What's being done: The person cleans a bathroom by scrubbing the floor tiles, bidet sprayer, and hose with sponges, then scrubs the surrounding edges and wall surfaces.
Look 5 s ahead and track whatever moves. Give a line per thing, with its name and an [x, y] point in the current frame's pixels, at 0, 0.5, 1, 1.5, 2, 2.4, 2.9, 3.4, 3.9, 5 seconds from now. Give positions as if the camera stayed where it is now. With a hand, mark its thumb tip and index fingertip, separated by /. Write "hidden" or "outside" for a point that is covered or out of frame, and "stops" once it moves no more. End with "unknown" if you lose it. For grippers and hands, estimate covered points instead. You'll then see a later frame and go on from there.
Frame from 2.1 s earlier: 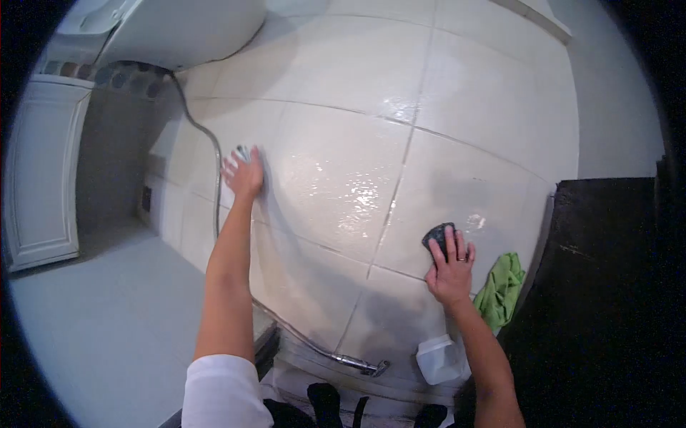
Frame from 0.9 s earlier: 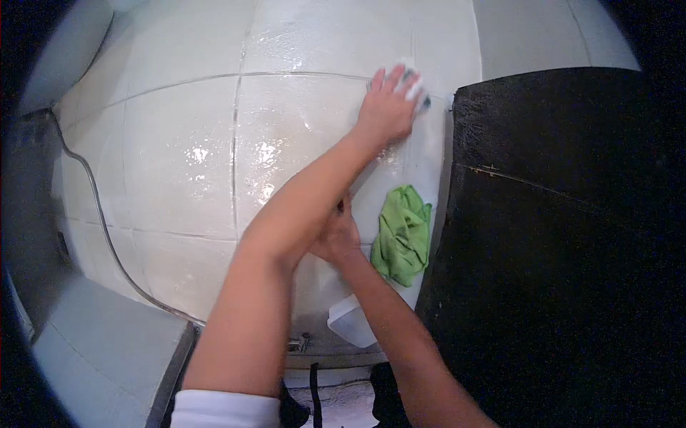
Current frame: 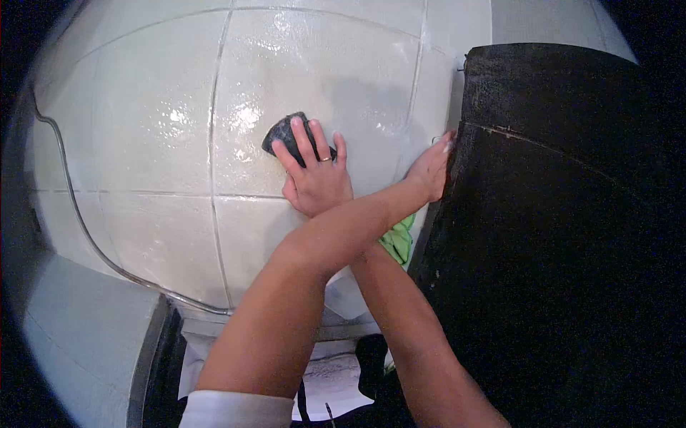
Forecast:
soapy green sponge: [442, 144] [444, 102] [461, 92] [443, 104] [425, 116] [266, 59] [179, 156] [178, 164] [181, 173] [337, 206]
black scouring pad: [292, 139] [295, 137] [293, 141] [292, 141] [295, 136] [311, 125] [287, 173] [410, 186] hidden [412, 116]
green cloth: [399, 240] [399, 240] [399, 240] [399, 240] [399, 240] [399, 240] [399, 240] [356, 212] [359, 274] [358, 301]
left hand: [464, 177]/[474, 163] [442, 125]/[443, 109] [457, 130]/[460, 108] [467, 144]/[482, 136] [411, 136]/[427, 119] [269, 87]/[270, 54] [204, 177]/[184, 151] [202, 185]/[183, 151] [202, 196]/[189, 162] [335, 236]/[355, 217]
right hand: [294, 178]/[277, 145] [287, 175]/[280, 143] [292, 183]/[279, 149] [292, 181]/[277, 146] [290, 175]/[281, 141] [309, 159]/[299, 129] [304, 192]/[305, 163] [373, 212]/[394, 181] [366, 278]/[351, 264] [405, 120]/[409, 112]

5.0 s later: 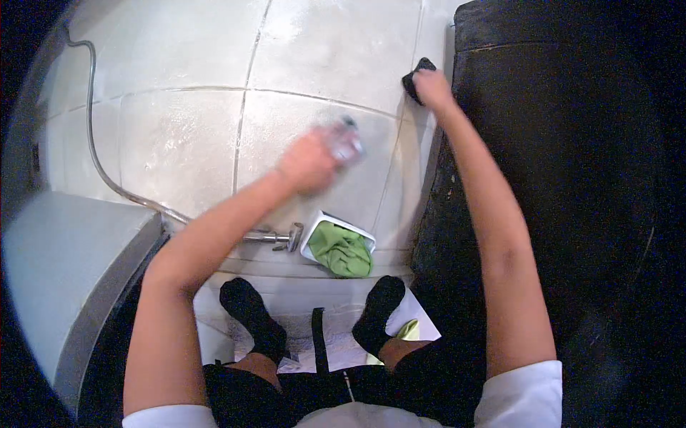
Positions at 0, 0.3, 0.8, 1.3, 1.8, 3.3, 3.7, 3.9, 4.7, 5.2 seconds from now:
soapy green sponge: [342, 141] [373, 75] [438, 160] [451, 223] [420, 254] [437, 220] [371, 158] [193, 85] [369, 147] [340, 60]
black scouring pad: [419, 80] [429, 76] [439, 64] [480, 76] [466, 69] [476, 66] [472, 59] [449, 55] [405, 80] [411, 75]
left hand: [334, 173]/[357, 154] [381, 116]/[391, 98] [431, 182]/[435, 169] [437, 240]/[444, 232] [405, 269]/[407, 266] [425, 245]/[436, 231] [346, 184]/[366, 159] [220, 113]/[205, 85] [363, 156]/[361, 130] [344, 92]/[342, 68]
right hand: [413, 83]/[417, 79] [409, 75]/[419, 60] [423, 71]/[428, 47] [464, 79]/[471, 54] [452, 73]/[458, 47] [459, 62]/[462, 38] [452, 60]/[456, 34] [432, 62]/[440, 36] [395, 97]/[381, 70] [397, 93]/[396, 71]

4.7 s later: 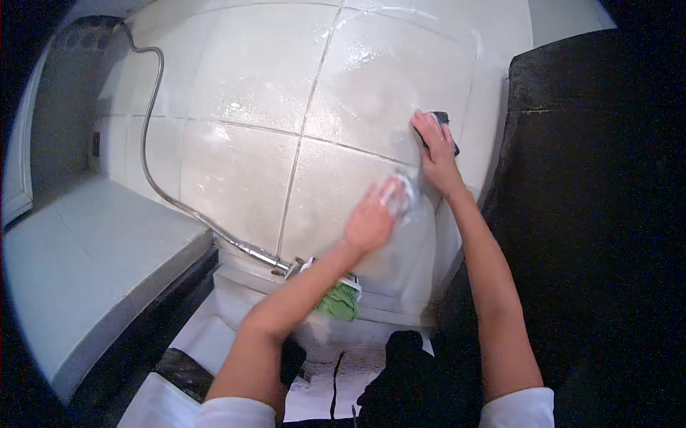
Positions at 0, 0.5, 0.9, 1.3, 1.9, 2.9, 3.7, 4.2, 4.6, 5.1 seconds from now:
soapy green sponge: [399, 196] [371, 110] [232, 201] [234, 201] [233, 199] [299, 73] [310, 112] [351, 38] [185, 85] [218, 171]
black scouring pad: [436, 132] [441, 127] [392, 124] [397, 128] [382, 118] [416, 140] [417, 136] [416, 134] stops
left hand: [391, 204]/[392, 179] [375, 143]/[375, 118] [252, 214]/[233, 195] [254, 210]/[230, 194] [258, 212]/[232, 192] [319, 100]/[307, 87] [324, 130]/[307, 105] [348, 46]/[345, 29] [204, 71]/[190, 71] [238, 167]/[218, 161]
right hand: [428, 148]/[414, 119] [428, 144]/[428, 121] [377, 151]/[371, 129] [390, 149]/[380, 124] [339, 147]/[374, 115] [393, 171]/[408, 133] [394, 168]/[410, 130] [394, 167]/[407, 128] stops

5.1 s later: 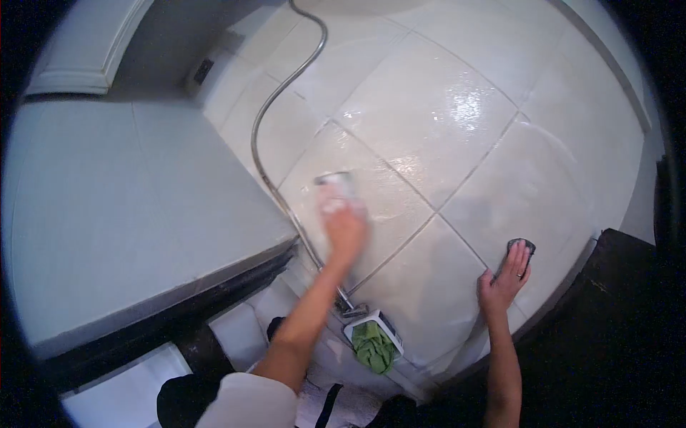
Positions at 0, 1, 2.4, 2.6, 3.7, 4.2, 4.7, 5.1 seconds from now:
soapy green sponge: [334, 189] [277, 138] [278, 206] [327, 256] [291, 217] stops
black scouring pad: [521, 251] [520, 252] [518, 252] [520, 250] [300, 187] [295, 184] [323, 188] [278, 131]
chrome bidet sprayer with hose: [344, 301] [344, 301] [344, 301] [344, 301] [357, 285] [360, 283] [364, 282] [355, 271]
left hand: [356, 198]/[339, 180] [297, 128]/[274, 128] [299, 203]/[283, 188] [340, 241]/[322, 217] [350, 247]/[341, 232] [351, 248]/[347, 230] [353, 247]/[347, 229] [354, 246]/[343, 226]
right hand: [492, 273]/[516, 244] [493, 271]/[517, 245] [493, 269]/[514, 244] [497, 266]/[516, 243] [298, 197]/[289, 185] [298, 189]/[286, 180] [319, 192]/[327, 183] [278, 135]/[285, 130]

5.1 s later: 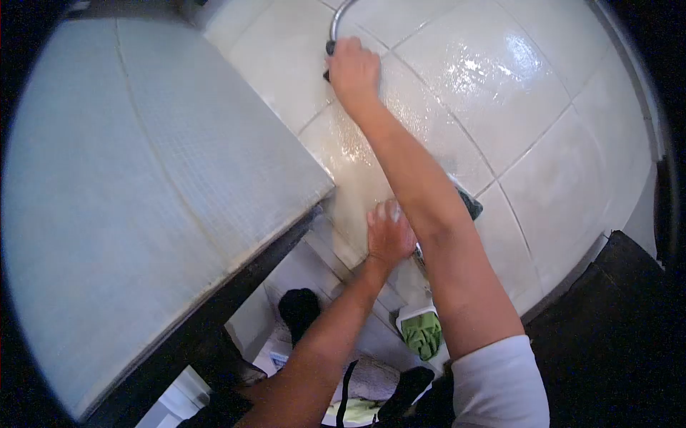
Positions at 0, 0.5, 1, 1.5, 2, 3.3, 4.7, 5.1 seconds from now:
black scouring pad: [333, 60] [330, 49] [350, 76] [342, 46] [350, 81] [368, 102] [384, 173] [420, 167]
chrome bidet sprayer with hose: [419, 255] [418, 252] [431, 256] [419, 235] [436, 253] [438, 253] [422, 243] [424, 246]
left hand: [412, 222]/[402, 196] [411, 221]/[402, 193] [411, 212]/[396, 176] [414, 209]/[405, 186] [411, 208]/[400, 176] [410, 203]/[398, 169] [400, 188]/[387, 161] [428, 177]/[417, 151]
right hand: [333, 66]/[344, 61] [332, 48]/[345, 45] [350, 77]/[361, 72] [346, 47]/[358, 41] [356, 63]/[365, 63] [372, 81]/[384, 84] [426, 263]/[436, 255] [427, 266]/[437, 252]

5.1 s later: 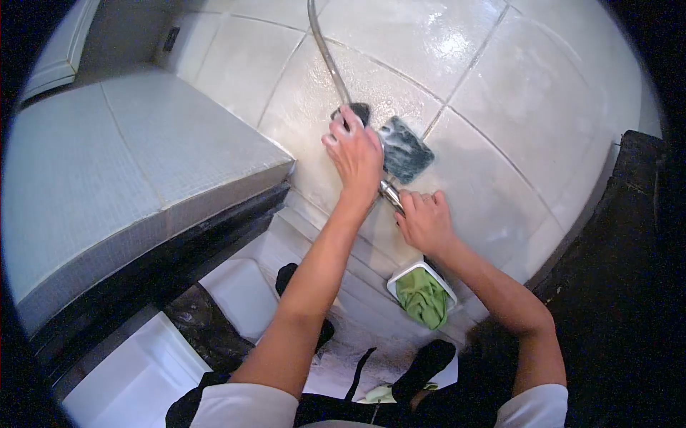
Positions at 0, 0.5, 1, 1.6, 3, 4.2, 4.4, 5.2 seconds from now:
soapy green sponge: [405, 150] [405, 150] [405, 150] [405, 150] [405, 150] [405, 150] [405, 150] [385, 31]
black scouring pad: [353, 117] [322, 48] [341, 68] [342, 90] [338, 122] [323, 39] [312, 52] [270, 111]
chrome bidet sprayer with hose: [391, 196] [391, 187] [389, 185] [380, 168] [449, 220] [485, 225] [481, 229] [489, 220]
left hand: [366, 124]/[344, 103] [328, 59]/[311, 50] [349, 71]/[336, 72] [348, 92]/[334, 88] [322, 106]/[338, 106] [312, 36]/[323, 34] [289, 29]/[300, 32] [395, 47]/[372, 26]
right hand: [399, 217]/[405, 199] [400, 210]/[407, 194] [400, 212]/[406, 192] [397, 193]/[399, 178] [348, 189]/[352, 185] [375, 180]/[394, 186] [373, 197]/[393, 199] [517, 126]/[525, 94]

